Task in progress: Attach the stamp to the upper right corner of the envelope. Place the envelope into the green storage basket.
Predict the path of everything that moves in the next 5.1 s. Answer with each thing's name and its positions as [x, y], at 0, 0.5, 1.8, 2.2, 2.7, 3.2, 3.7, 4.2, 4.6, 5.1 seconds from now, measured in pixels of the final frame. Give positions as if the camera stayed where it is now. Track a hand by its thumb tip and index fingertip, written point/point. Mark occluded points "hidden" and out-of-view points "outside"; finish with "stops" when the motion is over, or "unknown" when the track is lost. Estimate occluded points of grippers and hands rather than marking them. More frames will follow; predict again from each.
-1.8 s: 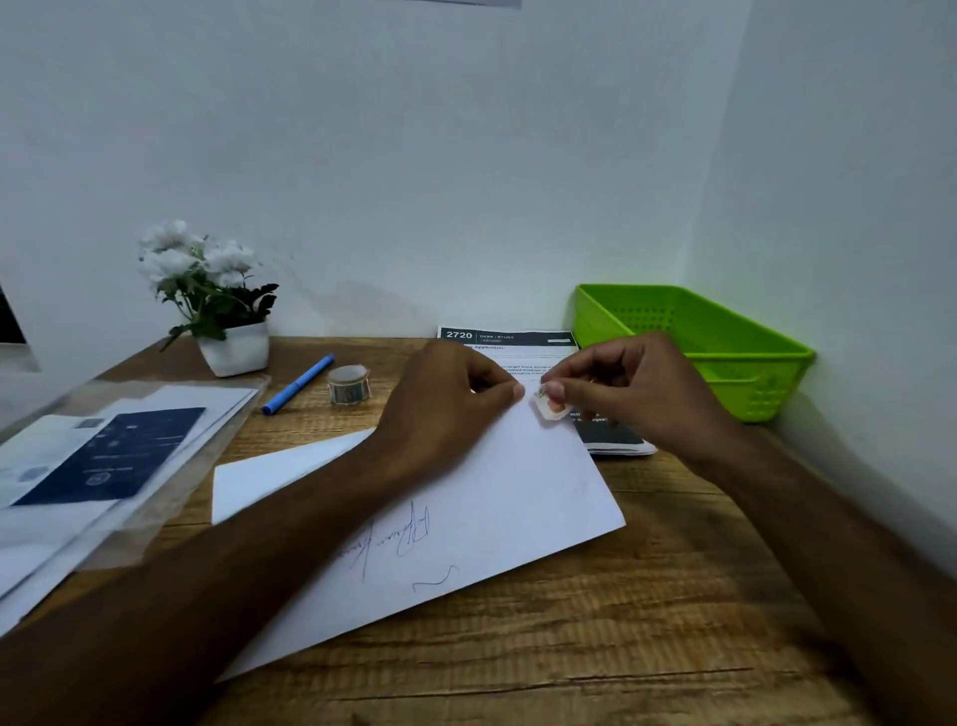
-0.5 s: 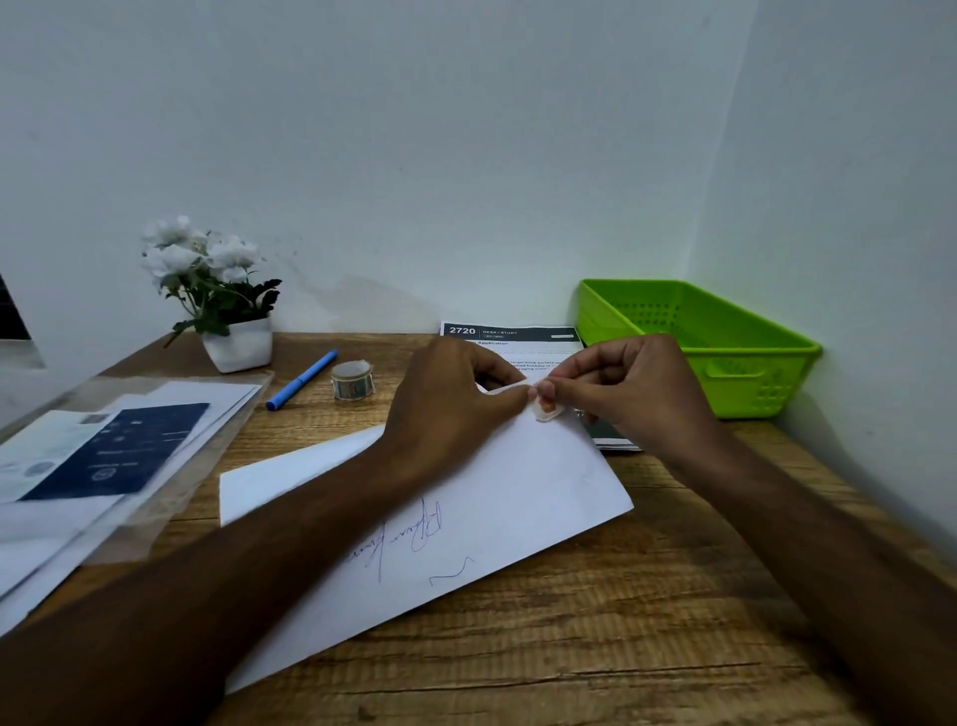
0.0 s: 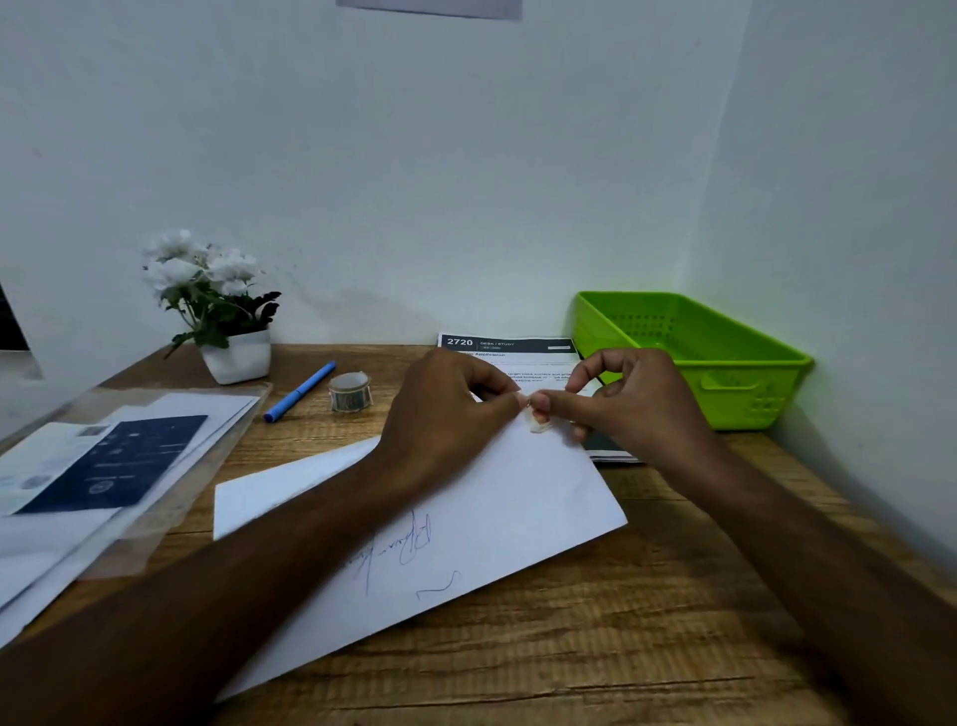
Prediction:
small orange postage stamp: [538, 416] [535, 415] [529, 424] [574, 351] [611, 349] [703, 354] hidden hidden hidden hidden
white envelope with handwriting: [426, 516] [422, 513] [403, 500] [446, 377] [519, 305] [608, 297] [751, 339] [705, 348] stops
left hand: [521, 391]/[523, 400] [516, 398]/[520, 407] [520, 386]/[520, 396] [503, 335]/[488, 319] [508, 364]/[480, 314] [618, 413]/[571, 304] [774, 353]/[726, 364] [692, 338]/[675, 346] [677, 345]/[668, 357] [588, 361]/[591, 354]
right hand: [530, 393]/[568, 392] [520, 441]/[565, 451] [527, 418]/[535, 442] [568, 356]/[561, 361] [602, 350]/[602, 347] [710, 340]/[692, 353] [873, 323]/[803, 344] [773, 346]/[740, 361] [753, 349]/[733, 358] [656, 349]/[640, 359]

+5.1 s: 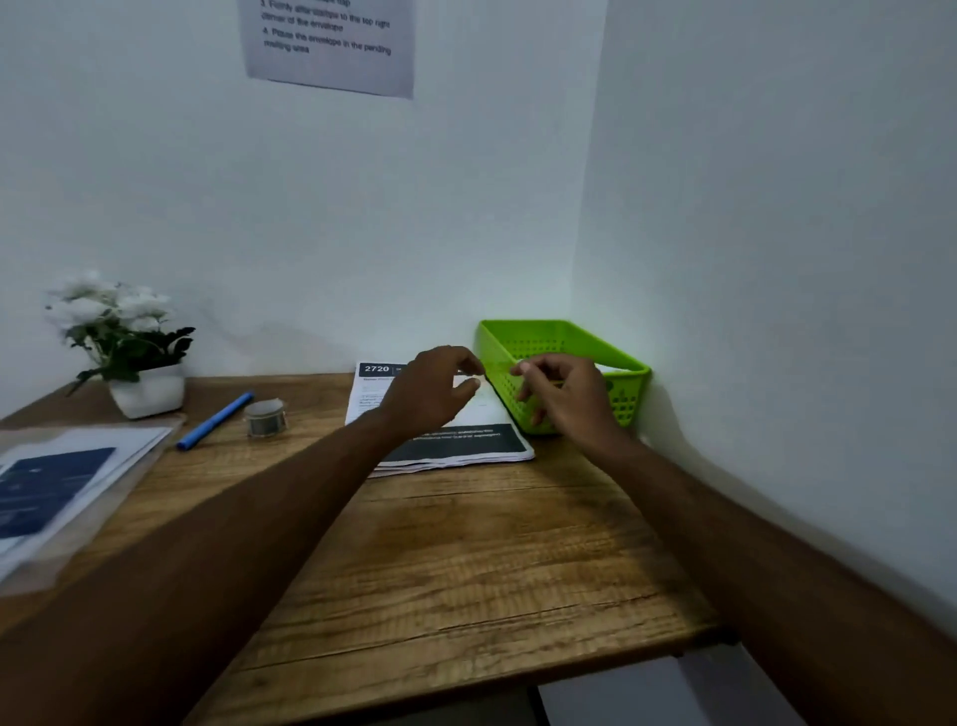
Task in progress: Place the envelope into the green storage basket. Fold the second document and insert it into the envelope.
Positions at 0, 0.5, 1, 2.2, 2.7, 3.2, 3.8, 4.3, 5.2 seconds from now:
printed document numbered 2720: [449, 418] [391, 416] [385, 403] [344, 507] [347, 515] [374, 506] [397, 505] [394, 495] [399, 524]
left hand: [476, 378]/[479, 372] [377, 446]/[361, 441] [353, 432]/[355, 428] [233, 621]/[263, 583] [220, 626]/[257, 582] [296, 471]/[275, 483] [324, 458]/[271, 452] [293, 464]/[276, 442] [314, 434]/[293, 449]
right hand: [526, 365]/[514, 374] [405, 468]/[410, 455] [453, 426]/[450, 420] [445, 598]/[444, 594] [440, 618]/[432, 595] [415, 466]/[414, 466] [423, 433]/[426, 395] [441, 439]/[460, 371] [480, 445]/[423, 444]

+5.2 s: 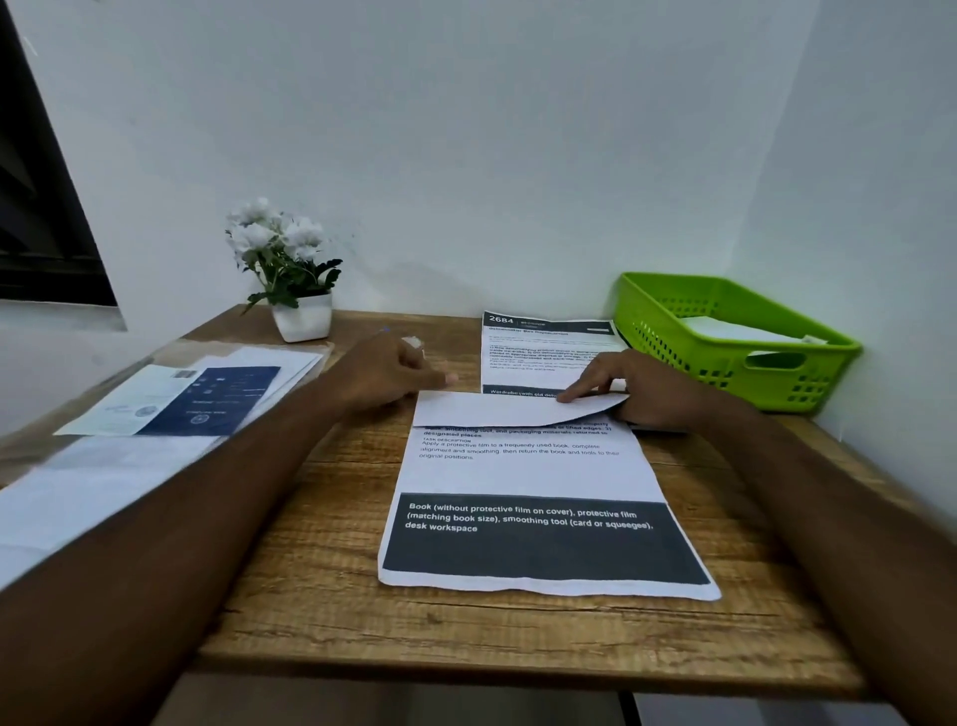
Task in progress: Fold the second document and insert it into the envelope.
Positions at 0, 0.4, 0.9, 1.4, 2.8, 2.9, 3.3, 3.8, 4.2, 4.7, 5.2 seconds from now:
printed document numbered 2720: [534, 479] [529, 480] [531, 481] [529, 482] [520, 494] [521, 494] [521, 497] [519, 492] [518, 473] [513, 444] [509, 452]
left hand: [458, 376]/[433, 389] [460, 420]/[440, 390] [456, 419]/[444, 391] [457, 418]/[450, 393] [435, 420]/[452, 425] [454, 440]/[458, 429] [459, 462]/[469, 423] [459, 462]/[459, 428] [473, 444]/[466, 404] [451, 418]/[446, 406] [417, 447]/[419, 420]
right hand: [624, 409]/[562, 400] [594, 395]/[559, 387] [568, 430]/[561, 356] [565, 431]/[552, 363] [559, 458]/[550, 446] [551, 458]/[547, 451] [563, 480]/[547, 450] [563, 470]/[544, 428] [568, 444]/[566, 419] [566, 414]/[560, 404] [570, 453]/[538, 437]

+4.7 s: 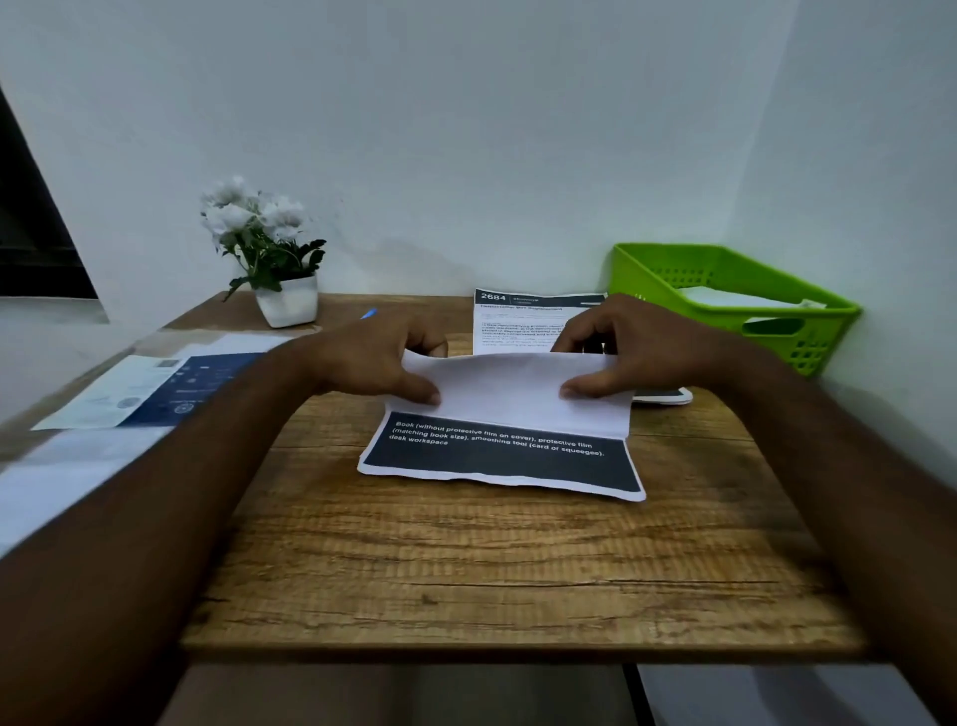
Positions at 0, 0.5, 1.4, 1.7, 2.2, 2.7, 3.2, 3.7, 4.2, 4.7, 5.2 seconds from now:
printed document numbered 2720: [508, 422] [504, 430] [501, 449] [505, 455] [508, 451] [500, 448] stops
blank white envelope: hidden hidden hidden hidden [66, 485] [66, 485] [66, 485] [81, 480] [67, 449] [44, 434] [21, 434]
left hand: [443, 397]/[438, 385] [410, 428]/[410, 400] [442, 459]/[454, 426] [460, 467]/[463, 436] [414, 471]/[432, 439] [356, 438]/[356, 418] [126, 464]/[141, 446] [77, 441]/[87, 433] [65, 456]/[65, 444] outside/[22, 432] outside
right hand: [560, 389]/[555, 378] [566, 428]/[532, 413] [545, 477]/[538, 448] [489, 485]/[477, 444] [605, 483]/[589, 441] [569, 437]/[573, 422] [305, 439]/[306, 431] [89, 509]/[77, 479] [75, 474]/[100, 476] [115, 432]/[113, 427] [81, 428]/[54, 390]

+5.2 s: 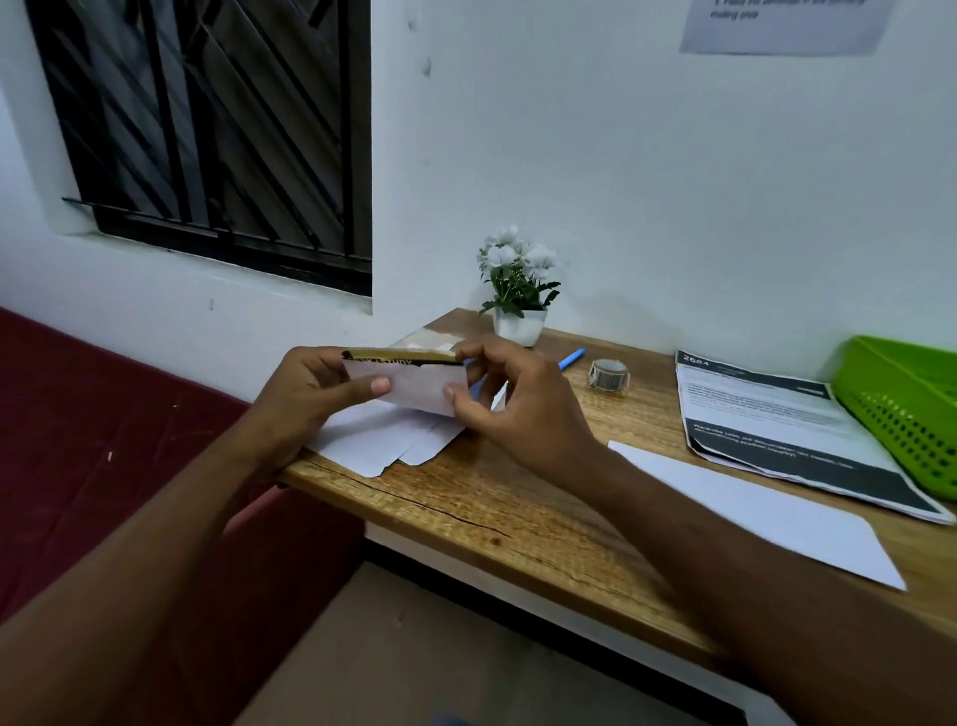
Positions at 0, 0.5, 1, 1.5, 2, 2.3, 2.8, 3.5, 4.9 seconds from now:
printed document numbered 2720: [766, 509] [766, 509] [766, 509] [766, 509] [766, 509] [766, 509] [773, 488] [850, 339] [845, 399]
blank white envelope: [411, 382] [543, 344] [690, 303] [684, 317] [683, 354] [677, 353] [603, 319] [587, 303] [638, 353]
left hand: [385, 385]/[397, 377] [516, 273]/[511, 284] [782, 183]/[763, 186] [791, 366]/[775, 268] [727, 403]/[751, 312] [722, 399]/[760, 312] [637, 367]/[669, 289] [614, 347]/[634, 267] [675, 404]/[709, 327]
right hand: [449, 387]/[449, 360] [611, 292]/[588, 331] [848, 285]/[825, 308] [825, 309]/[807, 309] [794, 375]/[794, 360] [813, 396]/[810, 382] [783, 546]/[746, 476] [857, 377]/[854, 356] [864, 352]/[877, 337]

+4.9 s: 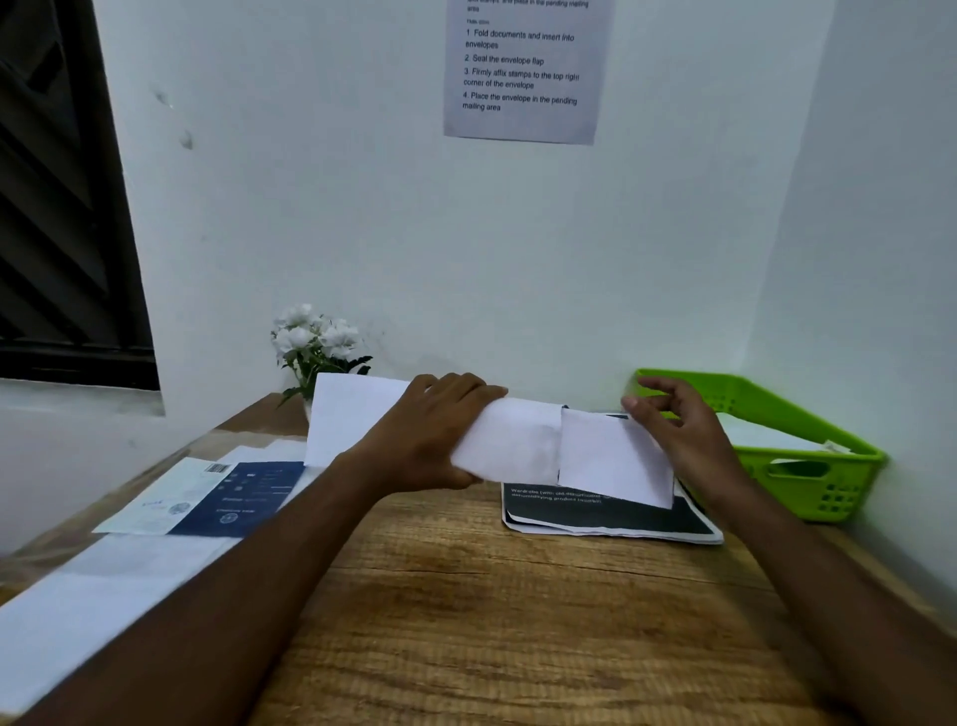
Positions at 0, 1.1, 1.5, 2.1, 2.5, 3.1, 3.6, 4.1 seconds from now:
printed document numbered 2720: [606, 457] [580, 421] hidden hidden hidden hidden hidden hidden
blank white envelope: [438, 430] [434, 428] [448, 436] [447, 438] [451, 441] [454, 438] [458, 440] [544, 391]
left hand: [482, 477]/[500, 392] [494, 474]/[493, 373] [507, 490]/[513, 381] [509, 490]/[511, 373] [509, 492]/[516, 375] [511, 490]/[527, 375] [523, 493]/[553, 384] [582, 457]/[567, 393]
right hand: [626, 397]/[636, 380] [596, 431]/[597, 429] [580, 444]/[584, 441] [610, 417]/[591, 410] [589, 428]/[575, 426] [592, 427]/[565, 435] [577, 444]/[569, 441] [591, 414]/[616, 412]

